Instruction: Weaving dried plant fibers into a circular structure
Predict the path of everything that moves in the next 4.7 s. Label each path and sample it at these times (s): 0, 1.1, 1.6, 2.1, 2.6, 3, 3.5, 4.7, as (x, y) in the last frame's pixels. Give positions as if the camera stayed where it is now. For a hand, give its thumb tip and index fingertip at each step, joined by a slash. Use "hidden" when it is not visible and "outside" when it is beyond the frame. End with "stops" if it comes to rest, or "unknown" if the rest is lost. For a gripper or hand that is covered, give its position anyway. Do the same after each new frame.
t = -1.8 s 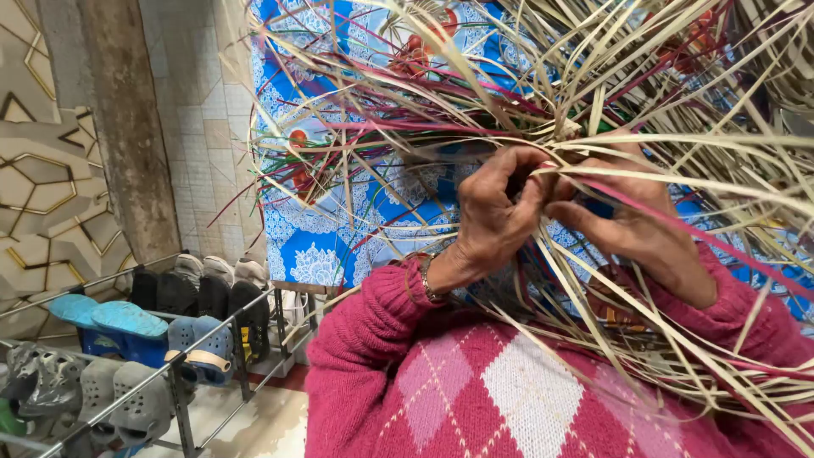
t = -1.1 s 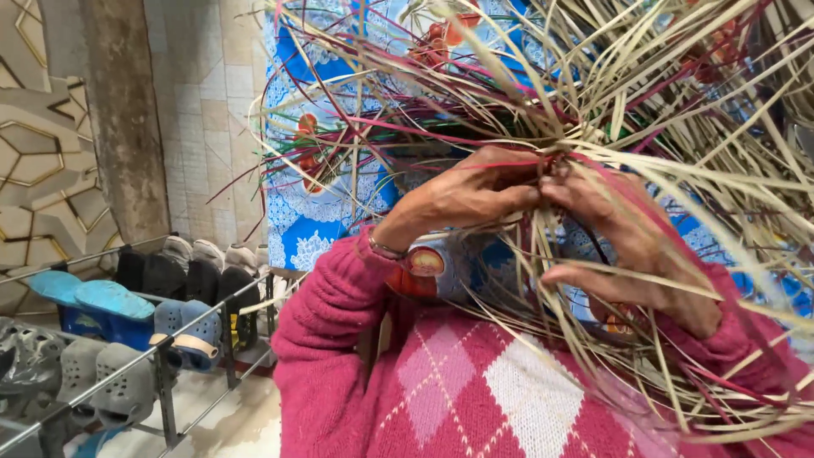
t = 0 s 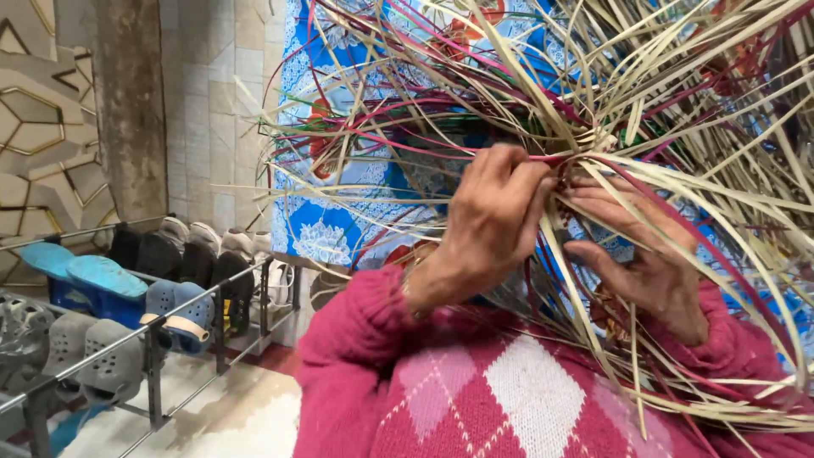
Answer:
woven straw basket with long loose strands: (563, 155) (568, 176) (568, 178) (579, 185) (585, 178) stops
left hand: (547, 183)/(540, 177) (549, 218)/(563, 210) (564, 208)/(559, 205) (587, 217)/(581, 222) (579, 205)/(593, 204) (581, 206)/(587, 203) (582, 222)/(587, 200) (584, 221)/(591, 200)
right hand: (563, 246)/(571, 202) (575, 230)/(567, 222) (580, 233)/(570, 223) (608, 211)/(603, 212) (584, 240)/(594, 235) (591, 238)/(592, 236) (626, 226)/(613, 215) (630, 223)/(636, 213)

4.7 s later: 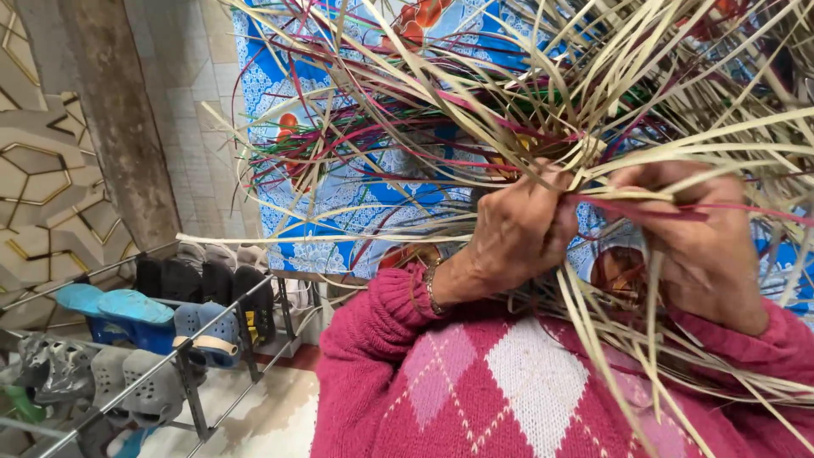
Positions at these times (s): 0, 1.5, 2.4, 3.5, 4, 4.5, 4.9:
woven straw basket with long loose strands: (560, 165) (551, 151) (551, 143) (530, 155) (539, 152) (541, 156) (558, 159)
left hand: (564, 205)/(568, 182) (562, 180)/(557, 161) (557, 170)/(553, 158) (518, 189)/(537, 183) (529, 192)/(536, 193) (541, 189)/(547, 185) (561, 196)/(567, 186)
right hand: (608, 202)/(616, 190) (734, 169)/(663, 200) (575, 181)/(579, 161) (599, 242)/(586, 213) (555, 206)/(544, 182) (569, 227)/(558, 217) (590, 202)/(583, 191)

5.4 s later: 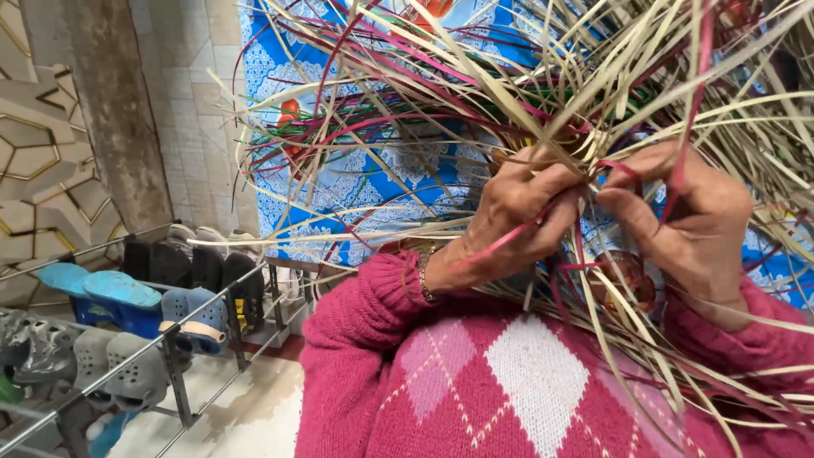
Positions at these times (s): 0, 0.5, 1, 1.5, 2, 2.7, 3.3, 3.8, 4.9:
woven straw basket with long loose strands: (570, 155) (575, 156) (575, 160) (576, 159) (576, 163) (580, 161) (578, 156) (570, 157) (545, 155)
left hand: (577, 185)/(592, 174) (577, 193)/(584, 186) (577, 197)/(596, 166) (580, 185)/(590, 178) (584, 193)/(586, 182) (587, 192)/(595, 179) (585, 184)/(585, 178) (577, 184)/(577, 162) (544, 193)/(567, 177)
right hand: (596, 200)/(605, 184) (588, 229)/(594, 230) (618, 189)/(627, 170) (608, 221)/(612, 216) (643, 204)/(650, 191) (611, 194)/(612, 184) (720, 210)/(694, 222) (601, 231)/(610, 212) (750, 213)/(758, 239)

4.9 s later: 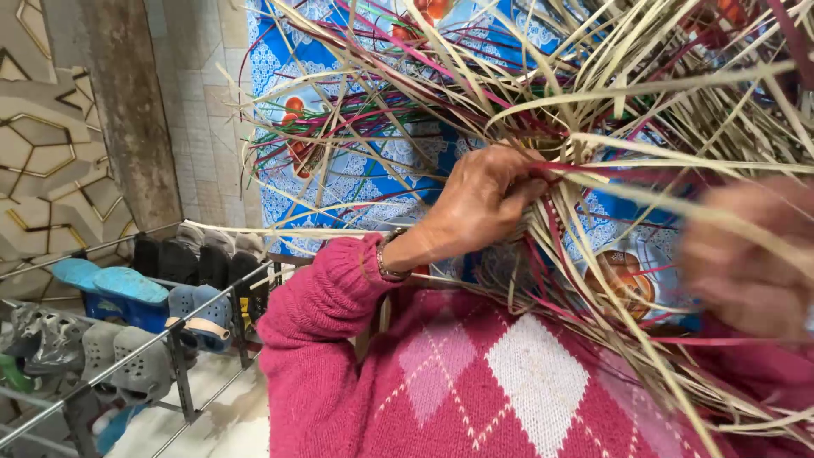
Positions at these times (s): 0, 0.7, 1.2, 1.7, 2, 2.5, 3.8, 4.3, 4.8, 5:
woven straw basket with long loose strands: (542, 150) (537, 149) (549, 153) (559, 156) (566, 163) (572, 162) (574, 164) (574, 160) stops
left hand: (541, 188)/(563, 172) (530, 179)/(536, 174) (546, 188)/(561, 178) (557, 189)/(564, 190) (568, 205)/(583, 191) (573, 193)/(579, 188) (579, 192)/(594, 173) (583, 197)/(590, 178) (579, 172)/(551, 99) (581, 179)/(571, 149)
right hand: (748, 209)/(757, 236) (588, 210)/(579, 198) (569, 199)/(565, 184) (576, 222)/(588, 215) (593, 208)/(586, 203) (599, 212)/(593, 202) (605, 223)/(602, 219) (640, 200)/(626, 201) (601, 201)/(592, 187) (604, 203)/(595, 194)

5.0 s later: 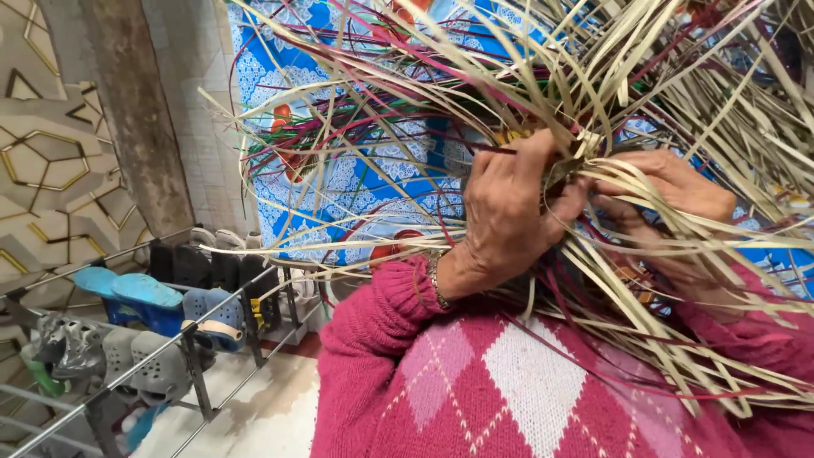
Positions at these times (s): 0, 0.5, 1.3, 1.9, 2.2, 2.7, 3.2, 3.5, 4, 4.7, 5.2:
woven straw basket with long loose strands: (565, 150) (563, 152) (560, 156) (529, 160) (527, 163) (535, 164) (547, 166) (550, 170) (549, 167) (559, 169) (560, 163)
left hand: (572, 173)/(558, 143) (568, 177)/(563, 175) (574, 175)/(568, 187) (526, 193)/(522, 184) (524, 198)/(519, 192) (534, 195)/(537, 194) (549, 202)/(547, 199) (561, 212)/(545, 207) (555, 192)/(558, 195) (566, 205)/(571, 184) (558, 198)/(572, 179)
right hand: (598, 197)/(590, 187) (601, 178)/(593, 164) (649, 374)/(590, 271) (576, 218)/(552, 195) (568, 213)/(538, 184) (569, 235)/(547, 219) (564, 236)/(571, 234) (597, 213)/(592, 216) (581, 232)/(577, 219) (613, 191)/(608, 184) (598, 203)/(594, 200)

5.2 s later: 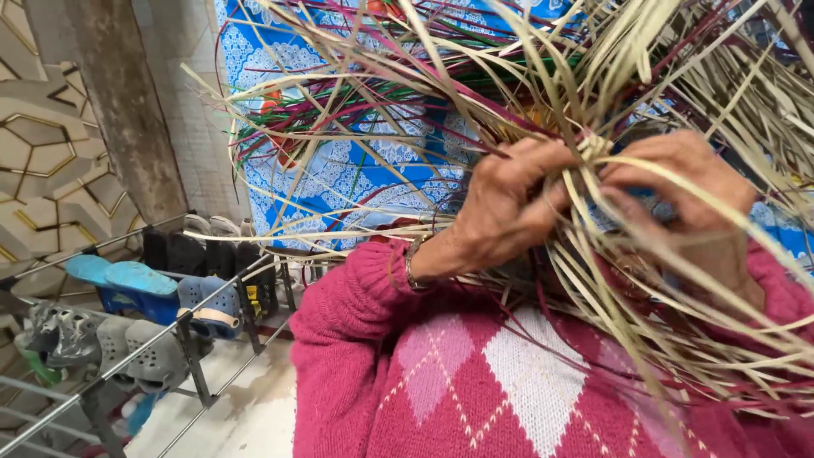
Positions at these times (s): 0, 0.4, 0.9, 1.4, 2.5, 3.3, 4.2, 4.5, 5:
woven straw basket with long loose strands: (567, 145) (573, 147) (582, 158) (573, 151) (560, 143) (528, 150) (531, 153) (562, 149) (555, 124)
left hand: (565, 182)/(580, 162) (573, 179)/(590, 170) (597, 195)/(587, 183) (573, 184)/(592, 169) (577, 169)/(572, 157) (484, 227)/(521, 173) (504, 204)/(498, 176) (567, 178)/(557, 173) (546, 152)/(550, 135)
right hand: (607, 188)/(603, 185) (609, 201)/(602, 194) (626, 174)/(619, 175) (602, 196)/(611, 179) (585, 263)/(598, 234) (557, 230)/(532, 204) (583, 209)/(558, 191) (611, 219)/(603, 184) (572, 156)/(574, 122)

